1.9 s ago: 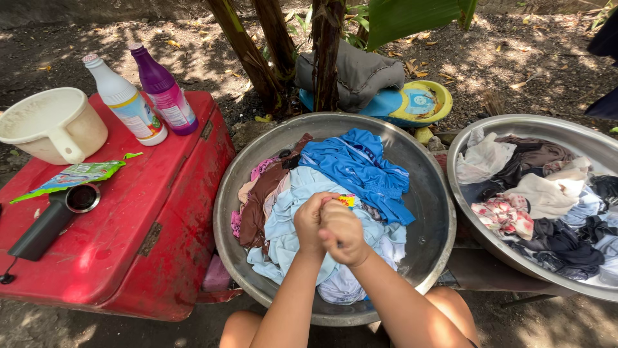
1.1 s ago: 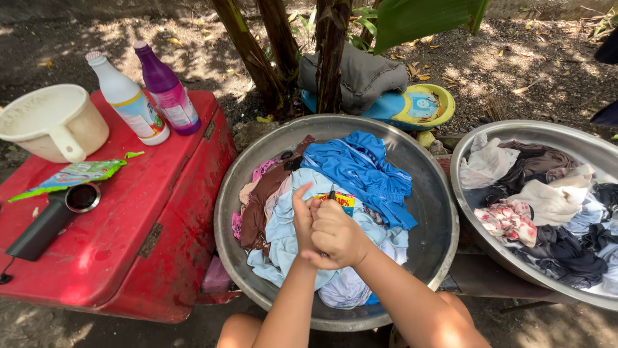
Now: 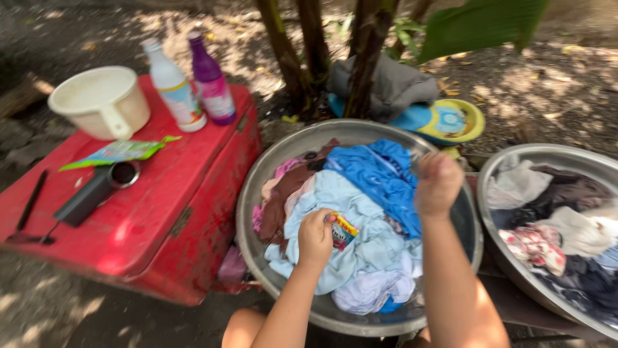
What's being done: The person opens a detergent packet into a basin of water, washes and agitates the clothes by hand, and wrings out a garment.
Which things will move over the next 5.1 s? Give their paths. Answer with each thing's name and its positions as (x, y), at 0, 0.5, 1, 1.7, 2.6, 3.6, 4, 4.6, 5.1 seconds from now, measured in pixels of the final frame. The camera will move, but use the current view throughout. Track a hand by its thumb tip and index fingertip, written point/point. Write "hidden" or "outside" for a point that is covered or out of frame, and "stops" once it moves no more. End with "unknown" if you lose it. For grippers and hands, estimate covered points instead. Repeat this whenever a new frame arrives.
Downy sachet: (342, 231) (308, 226) (280, 222) (291, 231) hidden (379, 244) (409, 243) (434, 245) (471, 237)
clear pen with black grip: hidden hidden (142, 195) (132, 214) stops
left hand: (331, 216)/(335, 215) (273, 217)/(265, 205) (273, 215)/(272, 206) (282, 222)/(290, 221) (379, 220)/(378, 226) (366, 200)/(377, 207) (353, 178)/(364, 183) (420, 247)/(419, 228) (452, 237)/(445, 214)
right hand: (446, 163)/(427, 176) (234, 211)/(239, 203) (104, 225)/(101, 216) (290, 229)/(294, 211) (375, 234)/(379, 242) (384, 244)/(395, 255) (415, 251)/(428, 264) (451, 254)/(469, 266) (469, 249)/(471, 233)

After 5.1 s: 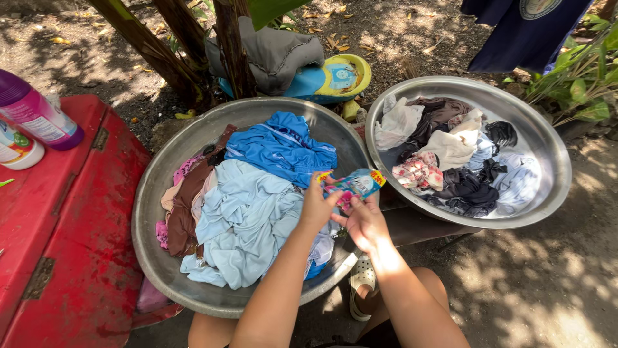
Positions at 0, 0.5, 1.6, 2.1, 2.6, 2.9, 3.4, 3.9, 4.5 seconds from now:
Downy sachet: (355, 187) (369, 189) (364, 195) (353, 215) (315, 199) (242, 194) (171, 186) (161, 212) (168, 241)
light blue garment: (246, 220) (246, 220) (246, 220) (246, 220) (236, 209) (201, 201) (83, 216) stops
brown garment: (187, 203) (187, 203) (187, 203) (187, 203) (187, 203) (187, 203) (179, 193) (235, 255) (200, 201)
left hand: (343, 192)/(332, 173) (345, 230)/(346, 216) (304, 231)/(311, 215) (282, 294)/(266, 254) (263, 257)/(247, 239) (280, 260)/(264, 236) (218, 217)/(188, 218) (247, 224)/(225, 218) (255, 222)/(244, 220)
right hand: (352, 199)/(353, 184) (372, 192)/(370, 185) (369, 199)/(365, 195) (359, 221)/(354, 212) (321, 206)/(313, 195) (249, 197)/(241, 190) (178, 193)/(172, 185) (168, 214)/(165, 208) (175, 244)/(168, 238)

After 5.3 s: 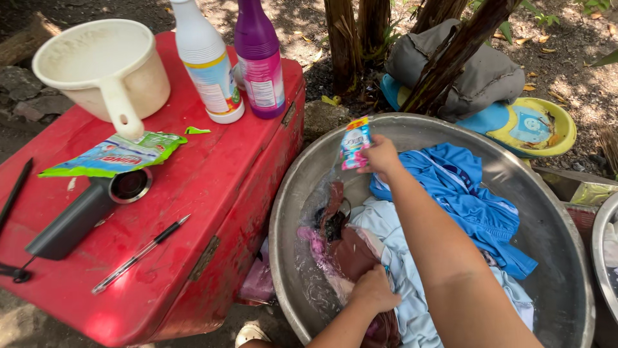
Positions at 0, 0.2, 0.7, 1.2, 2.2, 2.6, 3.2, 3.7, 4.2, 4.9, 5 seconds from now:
Downy sachet: (355, 143) (379, 136) (376, 155) (423, 222) outside outside (547, 332) (568, 261) (545, 307) (447, 339) (440, 346)
light blue garment: (406, 261) (400, 260) (429, 279) (426, 308) (400, 255) (415, 255) (398, 247) (405, 254) (395, 252) (398, 266) (398, 266)
brown garment: (353, 256) (350, 261) (351, 251) (334, 230) (357, 236) stops
left hand: (397, 296)/(376, 274) (397, 304)/(378, 283) (405, 306)/(378, 259) (353, 266)/(335, 249) (379, 270)/(369, 257) (386, 267)/(371, 252) (337, 257)/(326, 246) (494, 329)/(499, 276) (419, 295)/(425, 284) (433, 318)/(431, 304) (446, 323)/(437, 305)
right hand: (358, 153)/(362, 139) (382, 147)/(383, 134) (384, 165)/(382, 153) (438, 235)/(430, 219) outside/(506, 345) outside outside/(546, 328) (581, 278)/(586, 261) (567, 335)/(567, 305) (456, 328)/(455, 318) (456, 328)/(453, 323)

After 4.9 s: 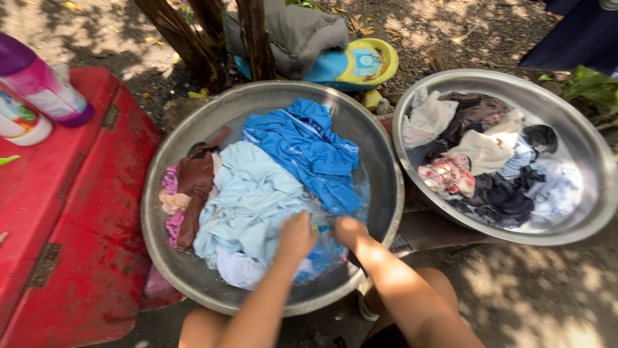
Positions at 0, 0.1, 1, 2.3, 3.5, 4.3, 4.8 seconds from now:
Downy sachet: (330, 244) (332, 252) (337, 242) hidden (335, 176) (333, 178) (337, 170)
left hand: (308, 232)/(305, 223) (321, 232)/(313, 223) (329, 236)/(317, 225) (326, 237)/(308, 216) (339, 191)/(313, 174) (324, 187)/(329, 192) (313, 188)/(312, 188)
right hand: (333, 233)/(333, 227) (338, 234)/(338, 232) (327, 231)/(337, 227) (335, 221)/(344, 220) (343, 192)/(334, 185) (354, 177)/(348, 166) (351, 170)/(351, 165)

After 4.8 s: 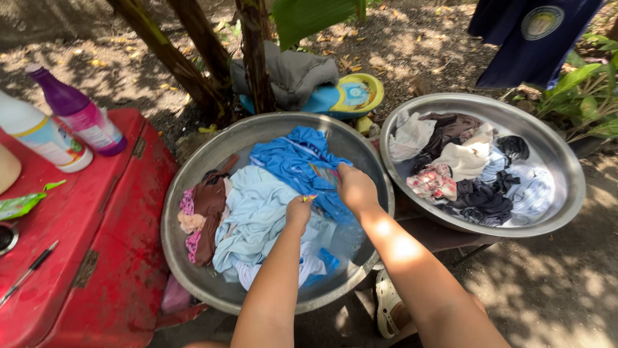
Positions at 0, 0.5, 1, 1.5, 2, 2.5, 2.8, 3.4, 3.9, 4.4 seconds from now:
Downy sachet: (328, 176) (332, 195) (327, 204) (265, 176) (59, 176) (58, 187) stops
light blue garment: (259, 215) (259, 215) (259, 215) (259, 215) (259, 215) (259, 215) (278, 211) (284, 208) stops
brown garment: (210, 205) (210, 205) (210, 205) (210, 205) (210, 205) (210, 205) (210, 205) (210, 205) (232, 215) (246, 238)
pink patterned cloth: (187, 202) (187, 202) (187, 202) (187, 202) (187, 202) (187, 202) (187, 202) (187, 202) (187, 202) (217, 197)
left hand: (311, 199)/(310, 199) (309, 201)/(304, 204) (320, 200)/(320, 202) (265, 186)/(243, 179) (55, 171)/(54, 180) (140, 159)/(116, 158) (287, 256)/(269, 214) (275, 222)/(271, 214) (249, 208)/(227, 195) (245, 209)/(239, 201)
right hand: (339, 174)/(339, 170) (343, 193)/(344, 189) (332, 195)/(337, 196) (336, 203)/(338, 200) (335, 213)/(339, 201) (327, 247)/(309, 219) (342, 216)/(339, 204) (309, 219)/(321, 192) (314, 209)/(333, 196) (316, 203)/(321, 186)

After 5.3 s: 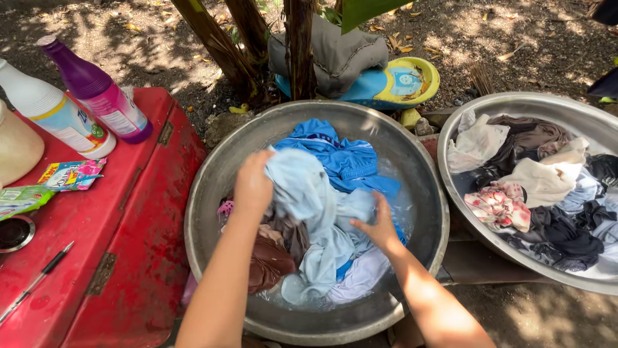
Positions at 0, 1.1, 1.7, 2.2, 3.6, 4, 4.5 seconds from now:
left hand: (261, 174)/(271, 156) (284, 176)/(285, 166) (299, 212)/(297, 204) (248, 144)/(245, 148) (293, 186)/(285, 170) (298, 215)/(292, 210) (288, 226)/(280, 202)
right hand: (352, 222)/(374, 193) (351, 223)/(368, 201) (360, 221)/(367, 207) (382, 162)/(385, 167) (337, 217)/(340, 200) (345, 232)/(346, 218) (297, 203)/(299, 181)

